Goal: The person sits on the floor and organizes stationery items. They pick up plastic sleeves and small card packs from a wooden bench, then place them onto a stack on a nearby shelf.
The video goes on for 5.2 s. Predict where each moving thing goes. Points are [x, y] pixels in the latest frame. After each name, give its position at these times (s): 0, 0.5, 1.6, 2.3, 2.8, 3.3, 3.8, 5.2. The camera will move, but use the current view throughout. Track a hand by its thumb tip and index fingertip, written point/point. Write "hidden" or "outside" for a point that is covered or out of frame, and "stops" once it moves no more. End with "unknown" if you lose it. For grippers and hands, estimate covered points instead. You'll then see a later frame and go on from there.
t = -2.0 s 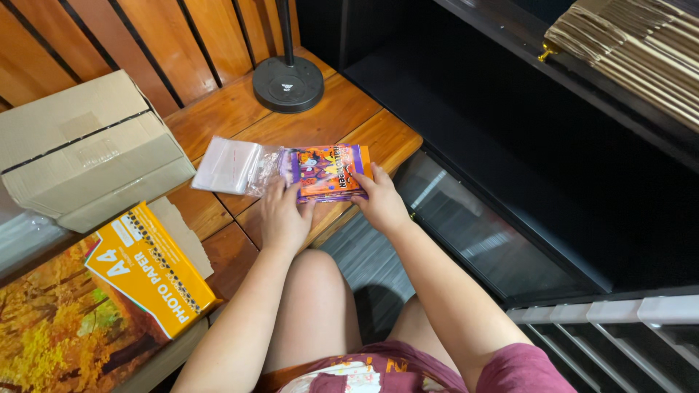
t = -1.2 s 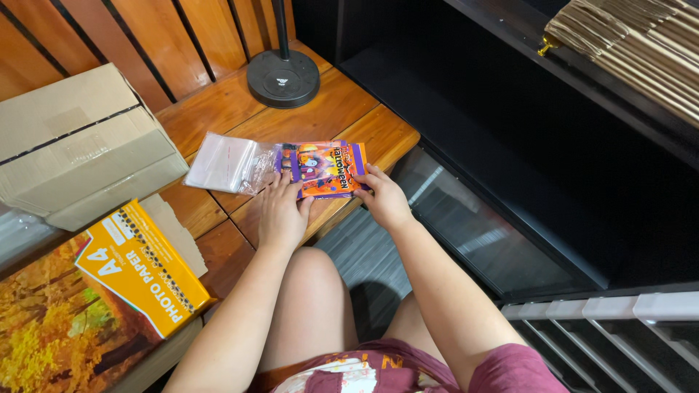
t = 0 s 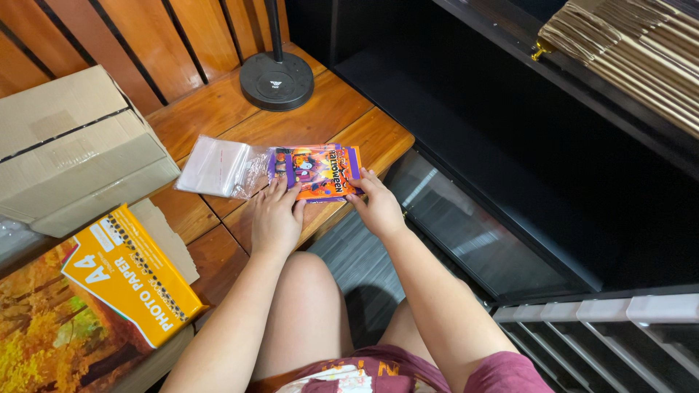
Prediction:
orange Halloween character packet with purple ends: [322, 174] [322, 173] [322, 173] [324, 169] [356, 131] outside outside outside
left hand: [304, 200]/[301, 184] [304, 200]/[301, 183] [305, 201]/[300, 185] [303, 193]/[305, 185] [317, 161]/[320, 149] [457, 32]/[472, 4] outside outside
right hand: [348, 196]/[350, 182] [348, 197]/[351, 183] [349, 197]/[350, 182] [355, 188]/[357, 179] [398, 154]/[400, 146] [645, 56]/[666, 30] outside outside

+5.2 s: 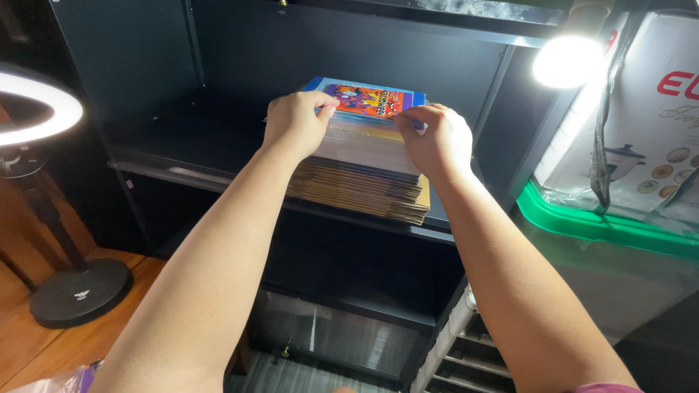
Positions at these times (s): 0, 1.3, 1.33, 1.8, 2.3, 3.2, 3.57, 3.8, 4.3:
orange haunted-house packet with purple ends: [129, 366] [129, 366] [129, 366] [114, 369] stops
left hand: [331, 107]/[336, 107] outside outside outside outside outside outside stops
right hand: [398, 119]/[402, 115] [227, 320]/[224, 316] [223, 326]/[220, 320] [174, 381]/[166, 359] [175, 379]/[167, 358] [177, 371]/[175, 360] stops

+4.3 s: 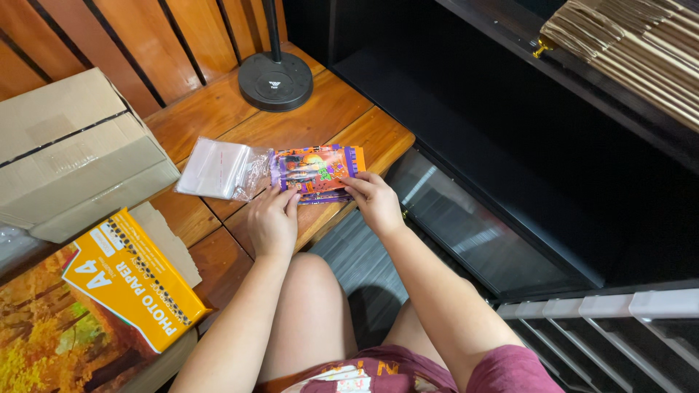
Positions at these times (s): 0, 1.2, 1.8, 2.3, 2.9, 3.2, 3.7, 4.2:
orange haunted-house packet with purple ends: [317, 170] [316, 172] [342, 132] [510, 1] outside outside outside outside
left hand: [299, 195]/[296, 189] [299, 199]/[295, 192] [313, 165]/[311, 155] [419, 61]/[420, 41] outside outside outside outside
right hand: [346, 188]/[343, 179] [347, 190]/[346, 181] [384, 153]/[382, 144] [591, 72]/[602, 46] outside outside outside outside

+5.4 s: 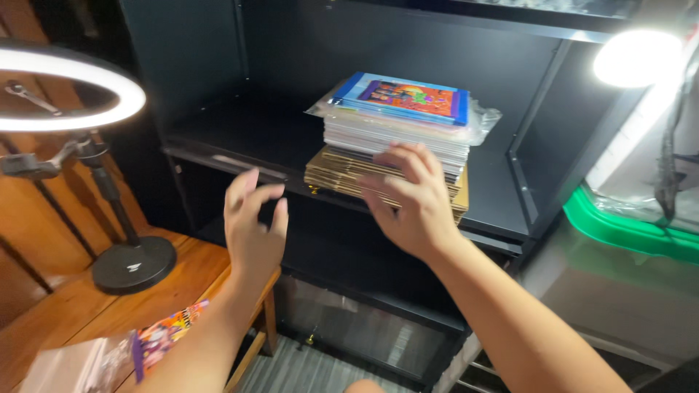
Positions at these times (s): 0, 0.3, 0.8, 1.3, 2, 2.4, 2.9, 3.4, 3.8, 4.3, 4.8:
orange Halloween character packet with purple ends: [166, 336] [166, 336] [166, 336] [140, 345] [133, 354] [136, 353] [138, 351] [141, 348] stops
left hand: [279, 203]/[281, 191] [208, 317]/[207, 303] [170, 383]/[170, 370] [173, 376]/[157, 362] [171, 377]/[158, 368] [169, 377]/[152, 368] [164, 375]/[159, 366] stops
right hand: [365, 187]/[361, 180] [298, 258]/[297, 256] [237, 322]/[234, 320] [215, 348]/[210, 325] [214, 352]/[215, 336] [213, 351]/[211, 338] [212, 348]/[210, 337] [214, 341]/[210, 335] stops

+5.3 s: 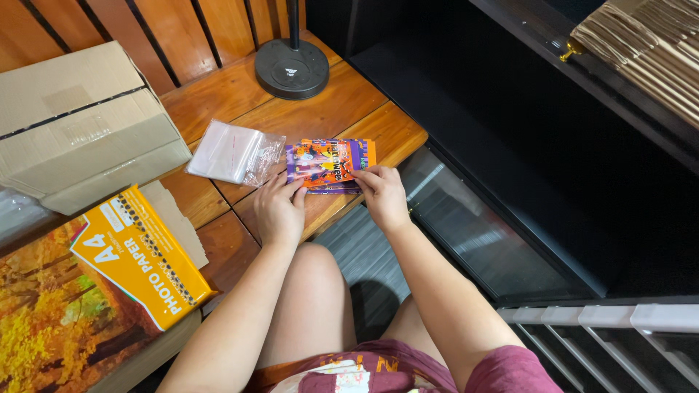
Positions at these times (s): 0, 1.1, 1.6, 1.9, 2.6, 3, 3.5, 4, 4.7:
orange Halloween character packet with purple ends: [322, 163] [342, 147] [462, 51] outside outside outside outside outside outside
left hand: [305, 189]/[303, 181] [317, 171]/[316, 162] [394, 104]/[393, 89] outside outside outside outside outside [479, 69]/[490, 55]
right hand: [358, 179]/[353, 172] [380, 168]/[378, 158] [518, 108]/[522, 87] outside outside outside outside outside [536, 151]/[536, 131]

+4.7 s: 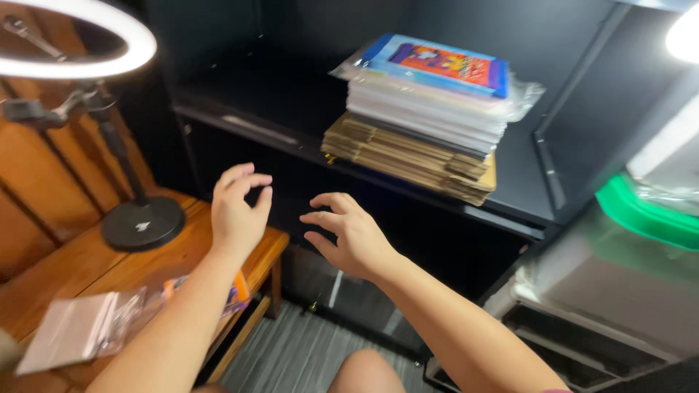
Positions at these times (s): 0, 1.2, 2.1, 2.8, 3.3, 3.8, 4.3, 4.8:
purple Halloween packet with orange ends: [224, 295] [203, 292] stops
left hand: [266, 189]/[267, 180] [186, 330]/[176, 316] [186, 325]/[183, 314] stops
right hand: [309, 233]/[303, 221] [233, 309]/[234, 288] [236, 300]/[232, 290] stops

